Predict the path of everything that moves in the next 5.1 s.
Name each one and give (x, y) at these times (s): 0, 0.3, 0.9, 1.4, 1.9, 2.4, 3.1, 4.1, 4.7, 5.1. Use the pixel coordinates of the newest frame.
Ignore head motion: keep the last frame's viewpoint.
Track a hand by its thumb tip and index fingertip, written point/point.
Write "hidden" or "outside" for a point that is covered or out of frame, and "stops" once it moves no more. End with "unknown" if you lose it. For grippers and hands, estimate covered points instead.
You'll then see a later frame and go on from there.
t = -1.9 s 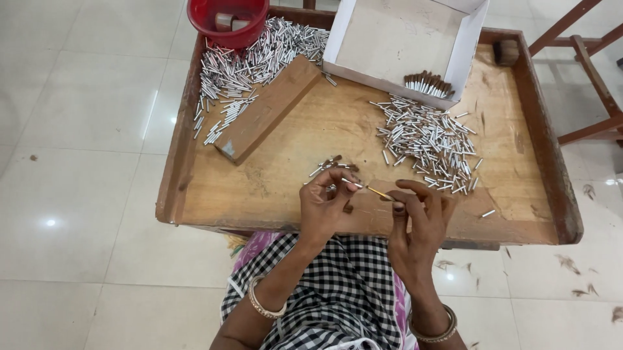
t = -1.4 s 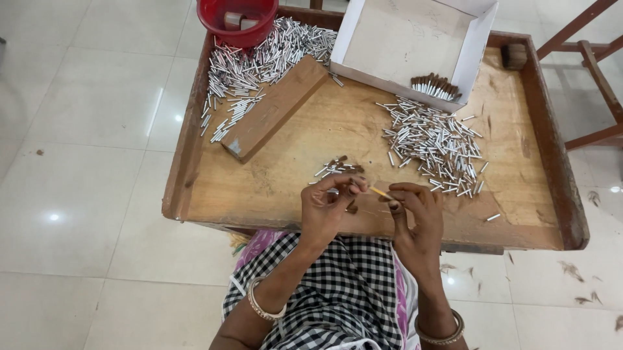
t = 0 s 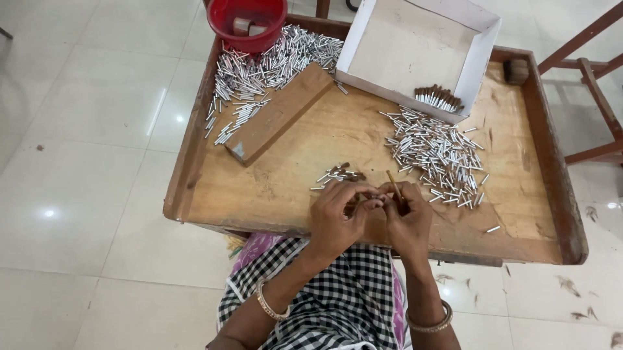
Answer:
thin yellow-tipped rod tool: (395, 187) (398, 202) (380, 207) (440, 217) (371, 217) (404, 174) (437, 197) (399, 206) (395, 218) (435, 218)
silver ferrule with brown bristles: (376, 196) (367, 197) (358, 195) (379, 210) (357, 193) hidden hidden hidden hidden hidden
silver ferrule with brown bristles: hidden hidden hidden hidden hidden hidden (405, 196) (362, 190) (373, 204) (384, 207)
left hand: (378, 201)/(372, 185) (368, 196)/(369, 193) (363, 199)/(365, 194) (375, 220)/(382, 210) (359, 202)/(366, 199) (332, 189)/(341, 174) (407, 199)/(405, 188) (369, 192)/(369, 191) (379, 206)/(380, 203) (377, 214)/(383, 206)
right hand: (382, 195)/(381, 192) (395, 209)/(397, 197) (390, 209)/(386, 204) (387, 210)/(383, 209) (383, 210)/(380, 208) (416, 183)/(413, 174) (414, 199)/(413, 197) (415, 216)/(408, 207) (407, 223)/(399, 213) (400, 214)/(397, 201)

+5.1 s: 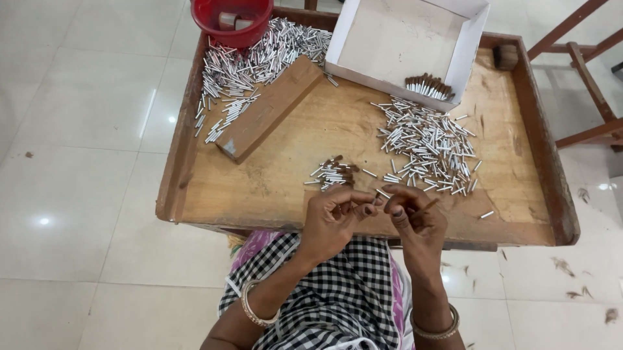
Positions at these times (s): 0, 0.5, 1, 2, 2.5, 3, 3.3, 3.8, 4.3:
thin yellow-tipped rod tool: (426, 207) (427, 204) (353, 241) (380, 206) (369, 218) (359, 229) (354, 235) (400, 199) (382, 205)
silver ferrule with brown bristles: (376, 198) (371, 199) (351, 188) hidden hidden hidden hidden hidden hidden
silver ferrule with brown bristles: hidden hidden hidden (352, 193) (370, 199) (363, 197) (354, 193) hidden hidden
silver ferrule with brown bristles: hidden hidden hidden hidden hidden hidden hidden (380, 205) (352, 192)
left hand: (369, 206)/(374, 197) (369, 212)/(375, 203) (354, 195)/(359, 192) (360, 199)/(359, 193) (366, 206)/(369, 196) (366, 208)/(367, 202) (357, 204)/(359, 198) (377, 204)/(372, 198) (359, 194)/(359, 191)
right hand: (392, 204)/(389, 192) (398, 203)/(385, 193) (373, 231)/(367, 225) (398, 213)/(389, 203) (386, 205)/(383, 194) (392, 207)/(380, 197) (370, 221)/(364, 218) (386, 204)/(384, 199) (400, 213)/(390, 204)

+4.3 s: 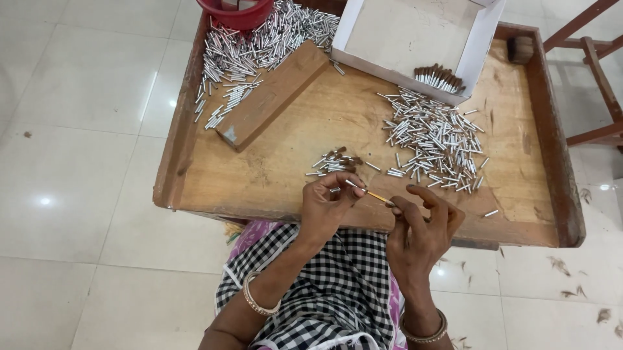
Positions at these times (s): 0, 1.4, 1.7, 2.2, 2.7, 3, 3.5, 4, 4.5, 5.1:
thin yellow-tipped rod tool: (385, 200) (386, 229) (380, 170) (400, 197) (383, 200) (374, 199) (435, 224) (383, 213) (398, 172) (412, 191)
silver ferrule with brown bristles: (354, 186) (367, 200) hidden hidden hidden hidden hidden hidden hidden hidden
silver ferrule with brown bristles: hidden hidden hidden (377, 190) (354, 186) (355, 186) (378, 209) (364, 200) hidden hidden
left hand: (362, 188)/(362, 185) (369, 206)/(376, 206) (331, 177)/(341, 167) (367, 187)/(370, 184) (364, 189)/(362, 186) (362, 189)/(364, 184) (374, 215)/(380, 206) (364, 205)/(367, 200) (339, 182)/(348, 170) (380, 194)/(379, 190)
right hand: (403, 209)/(393, 200) (372, 209)/(376, 211) (387, 179)/(388, 161) (387, 197)/(396, 181) (402, 206)/(393, 200) (379, 201)/(376, 197) (387, 206)/(386, 205) (376, 216)/(380, 202) (408, 188)/(406, 175) (393, 196)/(392, 188)

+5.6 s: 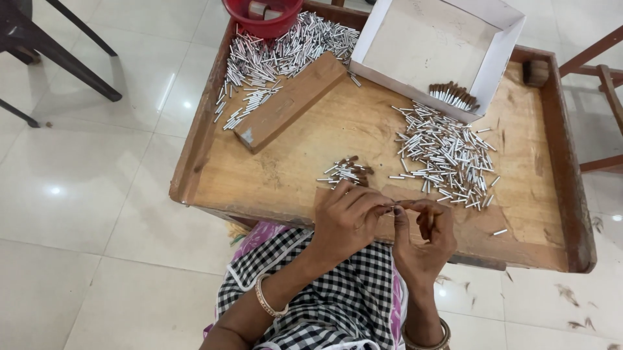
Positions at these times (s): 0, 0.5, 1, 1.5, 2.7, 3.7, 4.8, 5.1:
thin yellow-tipped rod tool: (408, 206) (392, 208) (394, 207) (431, 222) (412, 218) hidden (397, 169) (430, 200)
silver ferrule with brown bristles: (391, 207) (365, 190) (368, 191) (387, 208) hidden hidden hidden hidden
left hand: (385, 206)/(386, 203) (371, 198)/(366, 192) (363, 194)/(364, 190) (379, 218)/(382, 213) (376, 200)/(384, 199) (383, 221)/(388, 213) (366, 189)/(374, 176) (395, 199)/(398, 194)
right hand: (401, 208)/(416, 207) (408, 217)/(402, 210) (400, 209)/(394, 207) (401, 208)/(390, 202) (399, 212)/(405, 202) (395, 211)/(394, 208) (410, 185)/(408, 177) (407, 201)/(417, 190)

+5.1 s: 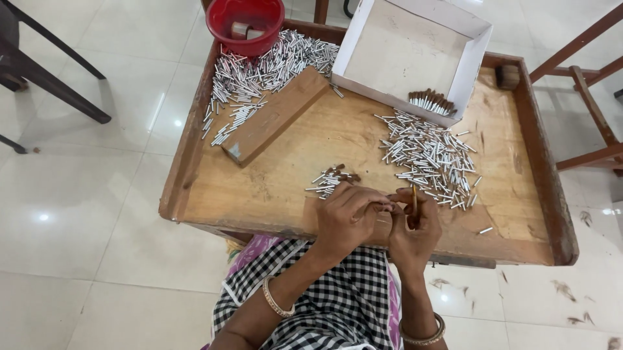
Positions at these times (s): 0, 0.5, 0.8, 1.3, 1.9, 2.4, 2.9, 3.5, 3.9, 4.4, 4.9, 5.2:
thin yellow-tipped rod tool: (415, 201) (388, 206) (384, 207) (426, 221) (378, 204) (405, 213) (378, 218) (377, 216) (376, 220) (434, 241) (380, 243) (405, 171)
silver ferrule with brown bristles: (391, 202) (361, 194) (362, 192) (376, 216) hidden hidden hidden hidden hidden hidden hidden hidden
silver ferrule with brown bristles: hidden hidden hidden hidden hidden (378, 215) (353, 202) (350, 200) (356, 208) (371, 224) (360, 214) hidden
left hand: (380, 202)/(382, 198) (368, 196)/(369, 192) (359, 198)/(365, 189) (368, 224)/(378, 212) (332, 191)/(341, 183) (367, 210)/(370, 208) (359, 206)/(357, 201) (355, 204)/(355, 200) (363, 210)/(361, 206) (366, 232)/(371, 225) (366, 227)/(369, 223) (323, 189)/(333, 179)
right hand: (393, 204)/(402, 192) (405, 215)/(396, 207) (392, 210)/(385, 208) (389, 210)/(384, 208) (371, 209)/(381, 205) (384, 216)/(385, 210) (396, 226)/(388, 218) (393, 223)/(384, 216) (385, 225)/(380, 216) (378, 222)/(377, 219) (365, 227)/(371, 226) (416, 186)/(414, 168)

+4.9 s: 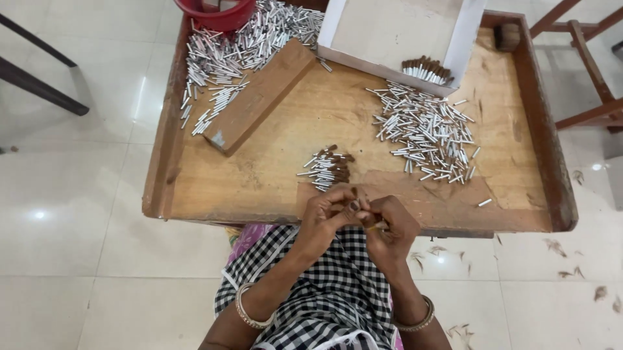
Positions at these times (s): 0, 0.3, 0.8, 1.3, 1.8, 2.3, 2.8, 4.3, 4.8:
thin yellow-tipped rod tool: (377, 226) (400, 147) (404, 172) (388, 179) (386, 191) (411, 198) (438, 205) (377, 196) (370, 200)
silver ferrule with brown bristles: hidden hidden (382, 175) (356, 168) (355, 180) (365, 185) (374, 200) hidden hidden
left hand: (361, 210)/(364, 206) (314, 174)/(324, 162) (374, 181)/(372, 166) (362, 171)/(363, 165) (362, 181)/(362, 177) (359, 192)/(364, 182) (356, 201)/(370, 195) (355, 187)/(353, 183) (355, 191)/(355, 187)
right hand: (361, 209)/(367, 209) (412, 163)/(409, 144) (385, 179)/(385, 171) (404, 188)/(396, 180) (400, 196)/(392, 189) (388, 198)/(384, 191) (383, 200)/(380, 200) (393, 201)/(386, 194) (381, 203)/(375, 195)

